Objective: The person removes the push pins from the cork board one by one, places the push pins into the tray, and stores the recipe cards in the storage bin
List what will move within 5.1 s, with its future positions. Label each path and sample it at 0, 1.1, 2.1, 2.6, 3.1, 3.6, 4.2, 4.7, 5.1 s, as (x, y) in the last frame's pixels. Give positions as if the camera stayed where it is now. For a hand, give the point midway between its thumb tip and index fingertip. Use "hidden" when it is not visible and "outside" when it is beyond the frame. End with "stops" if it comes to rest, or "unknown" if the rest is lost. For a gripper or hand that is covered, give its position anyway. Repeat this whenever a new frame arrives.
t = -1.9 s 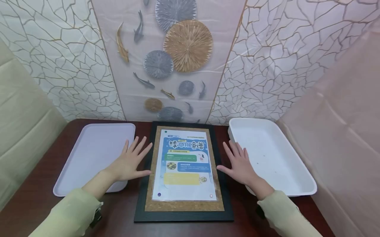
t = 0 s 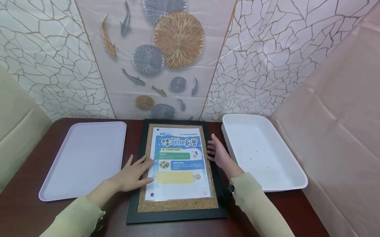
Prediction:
blue push pin: (152, 195) (148, 190) hidden hidden hidden hidden hidden (104, 148) (104, 148)
left hand: (159, 169) (157, 194) (156, 193) (143, 157) (118, 142) (108, 149) (108, 150) (110, 142) (147, 145)
right hand: (213, 137) (207, 151) stops

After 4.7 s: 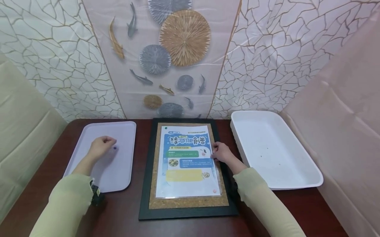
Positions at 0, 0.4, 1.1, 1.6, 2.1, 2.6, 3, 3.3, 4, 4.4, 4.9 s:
pink push pin: (214, 191) (214, 191) (214, 191) hidden hidden hidden hidden hidden (187, 162) (175, 158) (152, 153)
left hand: (120, 141) (156, 143) (197, 169) (217, 186) (218, 189) (217, 189) (217, 191) (213, 185) (192, 164) (180, 157) (156, 152)

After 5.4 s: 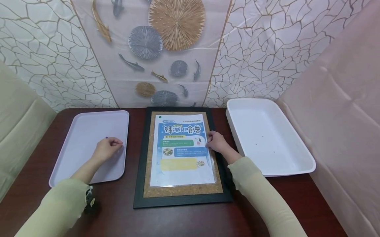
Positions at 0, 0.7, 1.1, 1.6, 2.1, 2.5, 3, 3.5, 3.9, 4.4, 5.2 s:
pink push pin: (122, 145) (109, 146) (108, 146) hidden hidden hidden (108, 145) stops
green push pin: (160, 117) (160, 117) (160, 117) (160, 117) (160, 117) (160, 117) (160, 117) (159, 116) (160, 116) (159, 117) (151, 123)
left hand: (127, 144) (113, 144) (112, 144) (111, 143) (131, 120) (151, 115) (160, 116) (163, 116) (164, 117) (163, 119) (156, 123)

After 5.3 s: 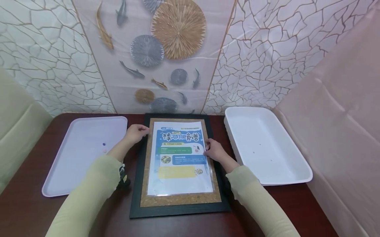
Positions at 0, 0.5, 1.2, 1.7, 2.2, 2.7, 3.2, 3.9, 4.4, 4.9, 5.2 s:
green push pin: (148, 131) (141, 136) (124, 148) (113, 153) (109, 155) (109, 154) (107, 154) (105, 155) (101, 156) (101, 157) (103, 160)
laminated recipe card: (179, 156) (179, 156) (179, 156) (181, 154) (197, 144) (261, 131) (265, 136) (270, 142) (265, 144) stops
left hand: (153, 130) (145, 133) (129, 145) (118, 151) (115, 153) (115, 154) (114, 154) (111, 154) (107, 157) stops
right hand: (208, 146) (208, 146) (208, 146) (209, 146) (228, 135) (294, 126) unknown

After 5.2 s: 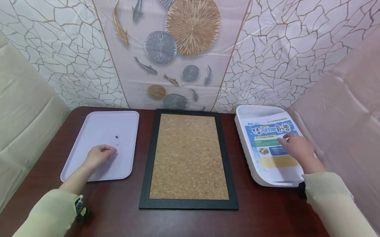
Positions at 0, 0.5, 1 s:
right hand: (284, 138) (268, 138) (269, 139)

